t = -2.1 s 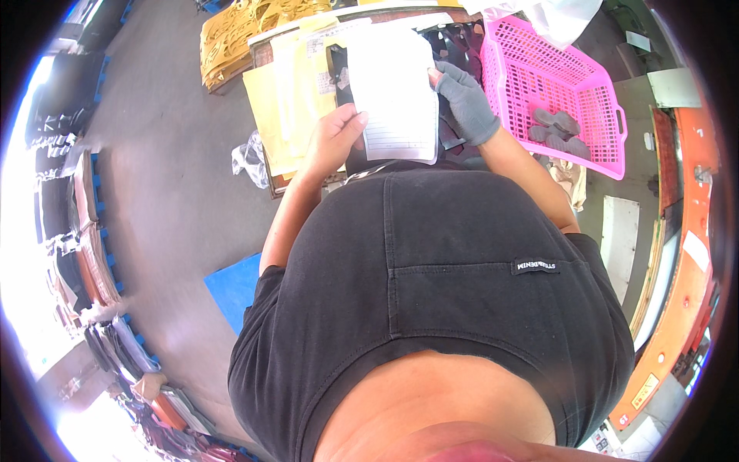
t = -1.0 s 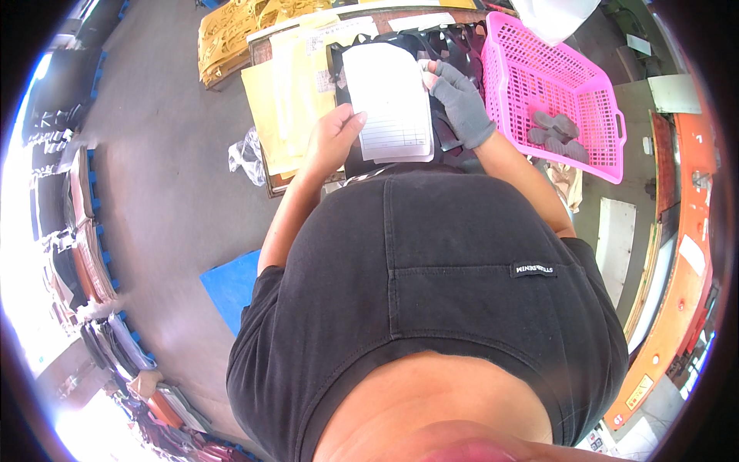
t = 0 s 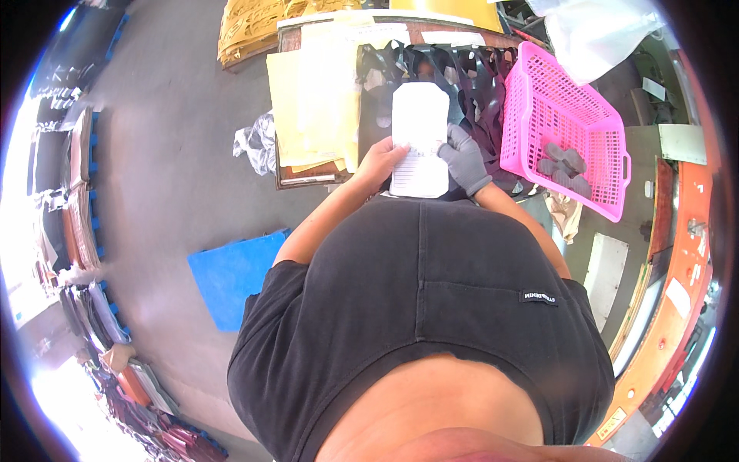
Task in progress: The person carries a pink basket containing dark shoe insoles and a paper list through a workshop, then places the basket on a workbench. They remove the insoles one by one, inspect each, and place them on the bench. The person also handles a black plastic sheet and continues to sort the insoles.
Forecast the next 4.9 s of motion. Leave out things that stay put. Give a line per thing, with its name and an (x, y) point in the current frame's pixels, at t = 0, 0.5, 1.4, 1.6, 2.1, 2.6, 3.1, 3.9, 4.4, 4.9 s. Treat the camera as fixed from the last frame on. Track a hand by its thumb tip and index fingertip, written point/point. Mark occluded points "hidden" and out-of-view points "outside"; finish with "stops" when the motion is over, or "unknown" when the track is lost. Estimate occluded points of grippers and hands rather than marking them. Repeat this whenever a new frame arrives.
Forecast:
white paper list: (419, 140) (405, 151) (434, 151) (458, 172) (425, 178) (353, 127) (358, 115) (304, 155) (291, 178) (298, 165)
black plastic sheet with cutouts: (457, 107) (457, 107) (457, 107) (457, 107) (457, 107) (457, 107) (457, 107) (457, 107) (404, 105) (414, 108)
left hand: (406, 146)/(411, 146) (395, 146)/(402, 147) (363, 143)/(368, 137) (381, 169)/(381, 166) (418, 176)/(428, 172) (348, 125)/(359, 122) (354, 110)/(363, 107) (298, 154)/(301, 146) (286, 176)/(289, 169) (294, 164)/(297, 158)
right hand: (435, 144)/(430, 134) (418, 162)/(418, 156) (447, 175)/(443, 170) (466, 196)/(462, 187) (439, 208)/(440, 196) unknown

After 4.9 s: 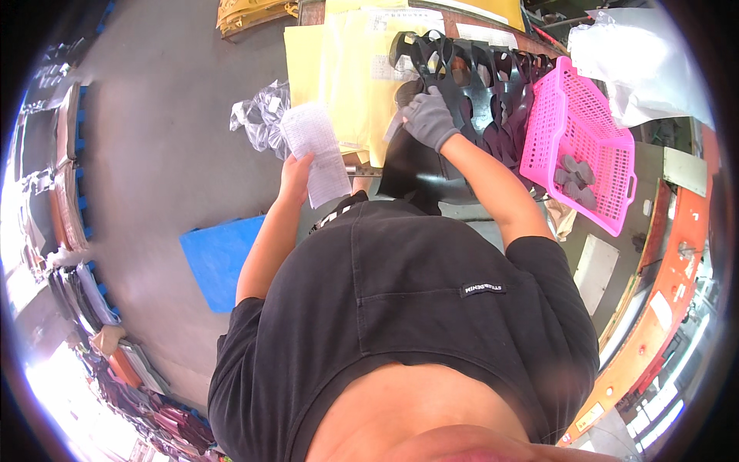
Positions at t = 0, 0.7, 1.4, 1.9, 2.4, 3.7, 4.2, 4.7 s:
white paper list: (315, 154) (337, 143) (394, 126) (402, 151) (394, 153) (351, 170) (375, 135) (352, 135)
left hand: (311, 153)/(314, 145) (329, 141)/(334, 134) (329, 146)/(324, 140) (329, 120)/(318, 122) (333, 106)/(327, 107) (322, 101)/(307, 89) (369, 124)/(372, 111) (337, 101)/(344, 85)
right hand: (406, 118)/(411, 118) (354, 142)/(359, 139) (410, 134)/(407, 132) (415, 159)/(413, 158) (407, 162)/(402, 159) (363, 165)/(358, 165) (387, 145)/(381, 138) (365, 143)/(364, 141)

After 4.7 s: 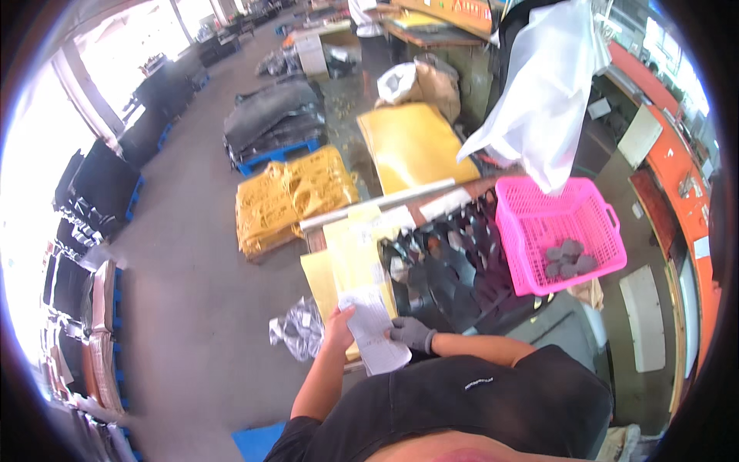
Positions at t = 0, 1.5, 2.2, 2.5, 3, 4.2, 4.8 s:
white paper list: (373, 331) (371, 312) (369, 304) (368, 307) (369, 302) (374, 295) (363, 295)
left hand: (354, 309)/(355, 296) (365, 309)/(372, 306) (365, 311)/(370, 308) (363, 314)/(367, 309) (363, 311)/(374, 305) (373, 311)/(376, 304) (364, 311)/(369, 307)
right hand: (383, 334)/(383, 333) (385, 323)/(386, 315) (386, 327)/(383, 321) (386, 329)/(382, 324) (391, 335)/(387, 333) (404, 343)/(404, 348) (394, 351)/(397, 352)

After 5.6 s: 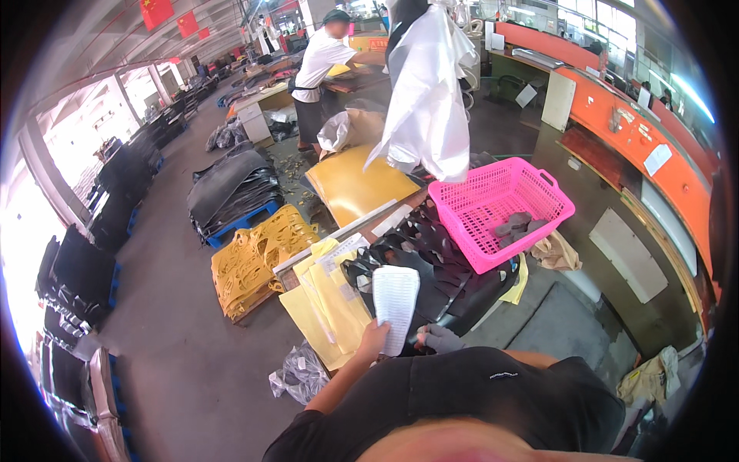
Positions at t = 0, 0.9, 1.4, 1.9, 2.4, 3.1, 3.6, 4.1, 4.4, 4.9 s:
white paper list: (394, 308) (452, 328) (458, 320) (425, 273) (327, 305) (330, 299) (335, 301) (353, 302) stops
black plastic sheet with cutouts: (424, 268) (424, 268) (424, 268) (424, 268) (424, 268) (410, 278) (414, 276) (418, 274) stops
left hand: (388, 323)/(394, 320) (440, 350)/(439, 342) (440, 345)/(440, 335) (412, 303)/(411, 300) (338, 326)/(341, 327) (340, 323)/(343, 326) (343, 326)/(345, 327) (360, 327)/(361, 327) (370, 322)/(373, 323) (369, 325)/(373, 329)
right hand: (420, 336)/(418, 340) (451, 340)/(446, 335) (458, 329)/(453, 325) (451, 295)/(450, 290) (399, 315)/(395, 299) (371, 306)/(369, 304) (380, 299)/(368, 297) (389, 304)/(369, 288) (389, 306)/(370, 290) (390, 308)/(367, 293)

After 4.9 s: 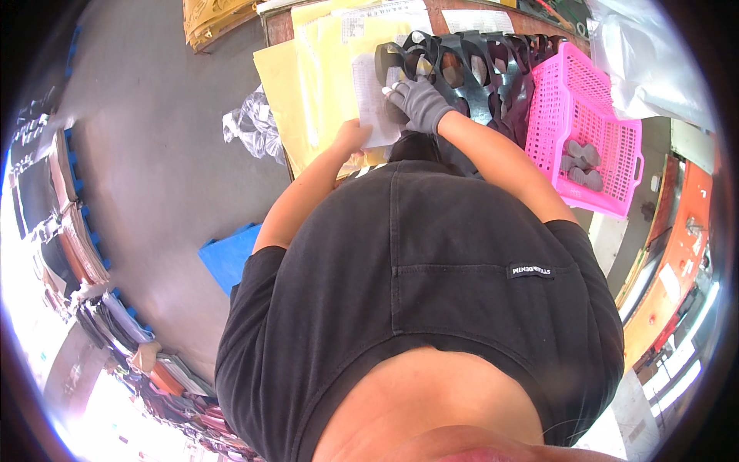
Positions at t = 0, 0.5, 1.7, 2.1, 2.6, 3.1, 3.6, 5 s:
pink plastic basket: (583, 134) (583, 134) (583, 134) (583, 134) (583, 134) (583, 134) (583, 134) (596, 192)
black plastic sheet with cutouts: (461, 96) (470, 95) (439, 94) stops
stack of dark insoles: hidden hidden hidden hidden hidden hidden (571, 138) (583, 81)
left hand: (369, 127)/(370, 131) (359, 134)/(357, 134) (392, 126)/(384, 126) (383, 123)/(382, 118) (444, 126)/(448, 101) (579, 186)/(589, 178) (561, 139)/(563, 117) (578, 82)/(574, 86)
right hand: (408, 125)/(389, 89) (429, 123)/(433, 95) (477, 183)/(488, 171) (498, 198)/(507, 189) (503, 244)/(510, 236) (501, 279)/(503, 274) (538, 274)/(537, 270) (592, 266)/(596, 261)

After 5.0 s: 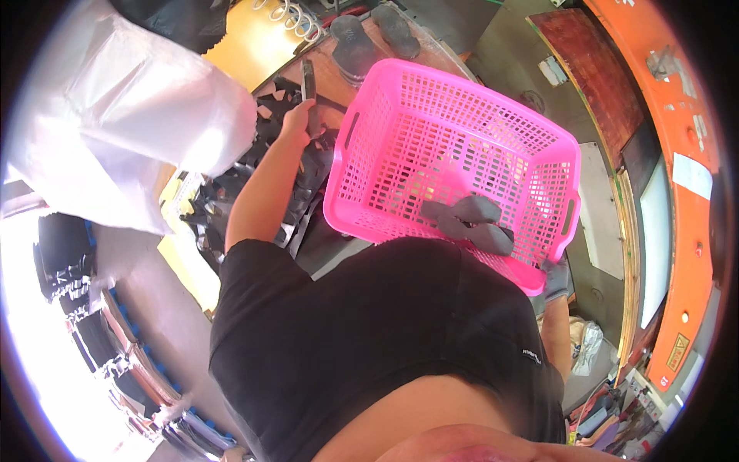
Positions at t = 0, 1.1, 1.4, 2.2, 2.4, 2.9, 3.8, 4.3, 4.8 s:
stack of dark insoles: (309, 96) (332, 74) (332, 74) (332, 74) (332, 74) (332, 74) hidden hidden hidden
stack of dark insoles: (464, 210) (464, 210) (464, 210) (468, 213) (486, 211) (313, 65) (329, 71) stops
left hand: (313, 100)/(318, 106) (321, 114)/(318, 110) (455, 191)/(470, 170) (464, 240)/(463, 231) (466, 216)/(468, 208) (321, 71)/(320, 76) (461, 194)/(468, 164) (444, 227)/(454, 198) (443, 218)/(458, 198)
right hand: (541, 258)/(545, 246) (539, 262)/(543, 255) (536, 257)/(539, 247) (534, 264)/(540, 250) (533, 263)/(539, 249) (532, 264)/(538, 251) (531, 265)/(534, 257) stops

